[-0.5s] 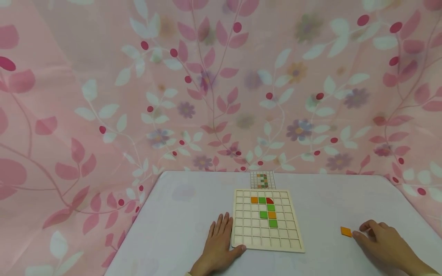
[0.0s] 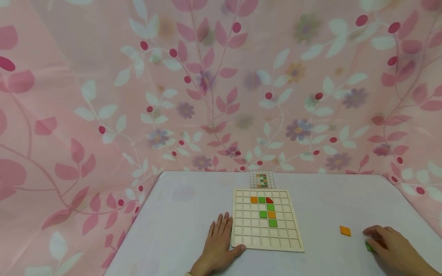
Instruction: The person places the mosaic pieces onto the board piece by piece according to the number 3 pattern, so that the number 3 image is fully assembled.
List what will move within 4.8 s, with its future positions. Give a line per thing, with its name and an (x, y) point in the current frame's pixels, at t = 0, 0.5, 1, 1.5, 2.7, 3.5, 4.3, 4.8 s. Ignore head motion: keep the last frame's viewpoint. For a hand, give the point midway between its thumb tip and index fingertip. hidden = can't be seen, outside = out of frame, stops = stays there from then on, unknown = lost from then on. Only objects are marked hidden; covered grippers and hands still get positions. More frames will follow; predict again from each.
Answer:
red quarter-circle mosaic tile: hidden hidden hidden (385, 248) hidden (346, 229) (311, 229) (297, 226)
right hand: (364, 239) (378, 245) (380, 249) (386, 246) unknown

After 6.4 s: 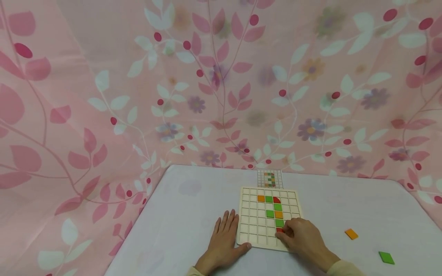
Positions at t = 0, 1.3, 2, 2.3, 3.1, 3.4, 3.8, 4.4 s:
right hand: (280, 238) (280, 235) (326, 225) (335, 229) (356, 246) (369, 252) (386, 265) unknown

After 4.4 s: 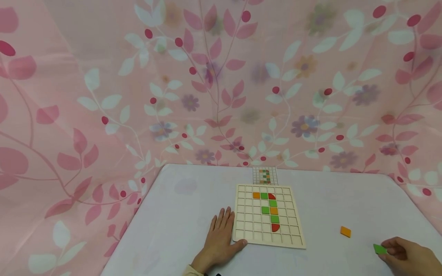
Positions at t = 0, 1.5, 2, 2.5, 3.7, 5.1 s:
green square mosaic tile: hidden (315, 231) (296, 227) (282, 225) (267, 227) (267, 227)

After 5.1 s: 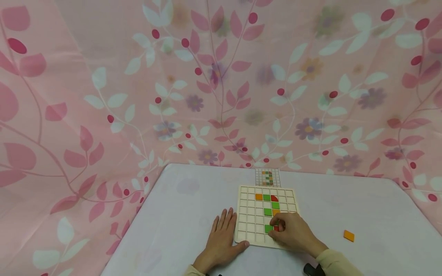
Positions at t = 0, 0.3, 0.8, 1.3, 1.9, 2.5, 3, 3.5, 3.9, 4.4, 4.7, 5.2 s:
orange square mosaic tile: (349, 235) (349, 235) (349, 235) (349, 235) (349, 235) (349, 235) (350, 236) (336, 232) (321, 229) (313, 228) (307, 227) (294, 224)
right hand: (268, 232) (270, 229) (307, 215) (337, 225) (337, 229) (350, 240) (351, 240) (337, 236) (323, 232) (315, 231) (308, 229) (295, 227)

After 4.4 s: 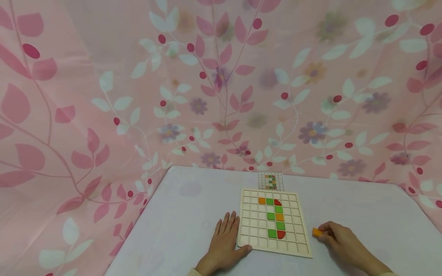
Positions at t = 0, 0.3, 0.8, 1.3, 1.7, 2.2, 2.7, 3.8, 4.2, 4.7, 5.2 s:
orange square mosaic tile: (317, 232) (311, 231) (297, 228) (283, 228) (274, 229) (264, 231) stops
right hand: (319, 235) (312, 234) (298, 231) (284, 231) (274, 233) (264, 234) stops

